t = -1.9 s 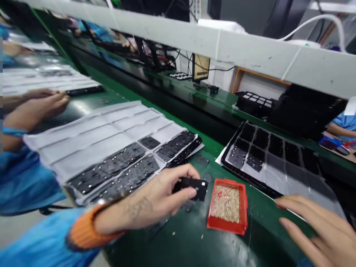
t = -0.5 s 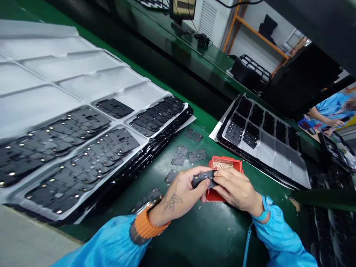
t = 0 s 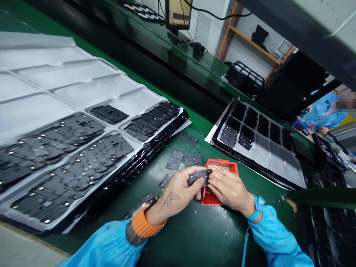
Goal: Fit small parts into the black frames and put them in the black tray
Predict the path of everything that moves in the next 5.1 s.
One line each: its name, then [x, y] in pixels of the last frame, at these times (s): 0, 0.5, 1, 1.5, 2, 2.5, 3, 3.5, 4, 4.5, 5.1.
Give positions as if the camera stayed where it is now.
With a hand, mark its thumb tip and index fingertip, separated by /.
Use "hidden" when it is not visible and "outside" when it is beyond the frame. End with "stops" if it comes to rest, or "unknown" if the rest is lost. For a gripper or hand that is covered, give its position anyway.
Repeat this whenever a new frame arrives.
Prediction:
black plastic frame: [200, 178] [200, 174] [201, 174] [200, 180] [201, 183] [201, 184] [206, 177] [204, 180] [209, 176] stops
left hand: [206, 178]/[206, 171] [202, 175]/[204, 166] [204, 175]/[202, 166] [207, 184]/[208, 173] [205, 186]/[209, 177] [205, 187]/[210, 177] [207, 180]/[207, 170] [207, 183]/[210, 171] [207, 175]/[202, 167] [207, 178]/[206, 169] [208, 180]/[208, 170]
right hand: [212, 185]/[209, 185] [226, 175]/[218, 176] [223, 178]/[216, 181] [208, 191]/[202, 186] [207, 193]/[200, 186] [207, 195]/[201, 189] [218, 192]/[215, 188] [213, 192]/[207, 186] [223, 174]/[219, 166] [216, 173]/[213, 172] [217, 171]/[213, 175]

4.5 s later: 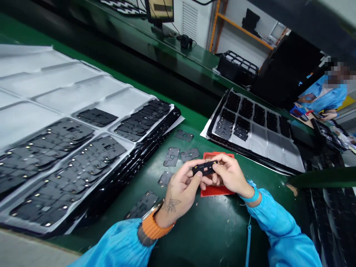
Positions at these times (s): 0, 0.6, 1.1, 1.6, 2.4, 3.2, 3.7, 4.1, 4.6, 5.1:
black plastic frame: [205, 169] [206, 171] [206, 173] [202, 176] [202, 176] [208, 186] [208, 180] [241, 135] [238, 135] [237, 138]
left hand: [203, 170]/[202, 162] [204, 172]/[205, 163] [200, 166]/[204, 165] [198, 167]/[200, 170] [202, 176]/[203, 162] [209, 185]/[215, 171] [210, 184]/[208, 163] [207, 180]/[207, 161] [187, 138]/[185, 131] unknown
right hand: [212, 165]/[209, 164] [212, 163]/[210, 167] [211, 167]/[210, 171] [209, 171]/[208, 174] [216, 174]/[212, 179] [216, 178]/[214, 180] [213, 181]/[213, 181] [247, 132]/[244, 132] [240, 134]/[239, 132] [236, 141]/[237, 134]

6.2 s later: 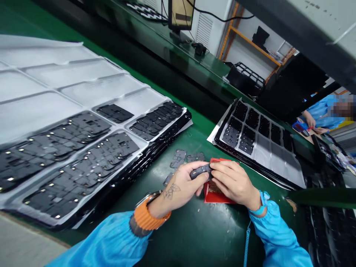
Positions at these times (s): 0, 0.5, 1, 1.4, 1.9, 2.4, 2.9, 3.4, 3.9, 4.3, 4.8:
black plastic frame: [201, 172] [202, 173] [203, 174] [204, 170] [205, 169] [200, 175] [200, 179] [204, 177] [206, 167] [210, 172] [212, 174]
left hand: [209, 173]/[211, 166] [209, 176]/[213, 171] [209, 176]/[214, 172] [208, 171]/[210, 168] [210, 171]/[211, 165] [210, 179]/[212, 169] [205, 182]/[215, 170] [209, 181]/[214, 169] [206, 169]/[209, 159] [210, 175]/[211, 165] [213, 177]/[214, 168]
right hand: [215, 179]/[212, 175] [215, 181]/[212, 177] [215, 182]/[212, 181] [230, 168]/[227, 169] [226, 177]/[220, 180] [210, 186]/[203, 178] [207, 189]/[201, 182] [209, 190]/[205, 187] [225, 168]/[221, 168] [217, 169]/[215, 168] [218, 167]/[217, 172]

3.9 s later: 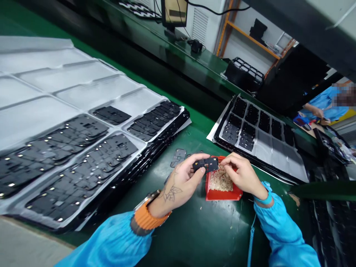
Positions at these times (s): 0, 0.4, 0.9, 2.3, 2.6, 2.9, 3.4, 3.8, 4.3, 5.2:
black plastic frame: [206, 165] [210, 170] [212, 172] [205, 166] [210, 172] [211, 176] [213, 181] [214, 173] [245, 145] hidden
black plastic frame: [196, 157] [196, 157] [196, 157] [196, 157] [196, 157] [196, 157] [196, 157] [196, 157] [196, 157] [210, 175]
left hand: [206, 167]/[209, 157] [210, 173]/[211, 163] [213, 175]/[215, 165] [206, 169]/[203, 156] [208, 175]/[212, 161] [208, 178]/[215, 164] [211, 182]/[219, 171] [213, 178]/[214, 161] [196, 161]/[192, 151] [215, 176]/[215, 172]
right hand: [226, 165]/[221, 165] [218, 167]/[215, 165] [219, 164]/[218, 170] [216, 172]/[214, 172] [220, 181]/[221, 184] [221, 184]/[225, 186] [221, 177]/[220, 179] [220, 172]/[218, 168] [250, 144]/[246, 143] [219, 173]/[218, 167]

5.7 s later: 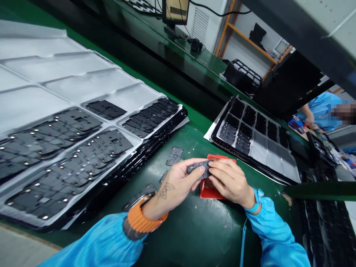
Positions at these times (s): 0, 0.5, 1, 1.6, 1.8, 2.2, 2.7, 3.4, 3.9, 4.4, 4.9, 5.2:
black plastic frame: [199, 169] [200, 171] [200, 170] [200, 170] [200, 167] [200, 166] [202, 167] [197, 177] [199, 177] [199, 176] [205, 169] [206, 168]
left hand: [205, 166]/[206, 161] [207, 169]/[207, 165] [205, 169]/[207, 164] [205, 168]/[207, 163] [204, 166]/[206, 160] [204, 166]/[206, 158] [206, 169]/[208, 161] [202, 181]/[211, 167] [201, 184]/[212, 174] [205, 183]/[212, 168] [205, 171]/[208, 161] [207, 171]/[209, 160]
right hand: [212, 178]/[208, 173] [212, 180]/[210, 176] [210, 180]/[211, 176] [211, 179]/[211, 177] [218, 173]/[221, 170] [225, 169]/[219, 170] [223, 166]/[219, 166] [205, 186]/[198, 181] [204, 188]/[197, 183] [206, 187]/[200, 185] [222, 166]/[218, 162] [221, 166]/[217, 166]

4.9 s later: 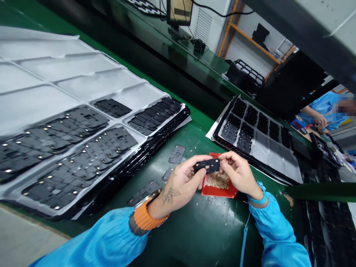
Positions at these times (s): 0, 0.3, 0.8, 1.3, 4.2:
black plastic frame: [207, 166] [208, 166] [209, 167] [210, 170] [263, 140]
black plastic frame: [177, 154] [177, 154] [177, 154] [177, 154] [189, 153]
left hand: [206, 169]/[210, 159] [208, 168]/[211, 158] [209, 170]/[211, 160] [210, 173]/[212, 162] [190, 153]/[188, 143]
right hand: [223, 164]/[220, 160] [222, 164]/[219, 164] [217, 166]/[214, 164] [217, 163]/[215, 168] [261, 140]/[262, 138]

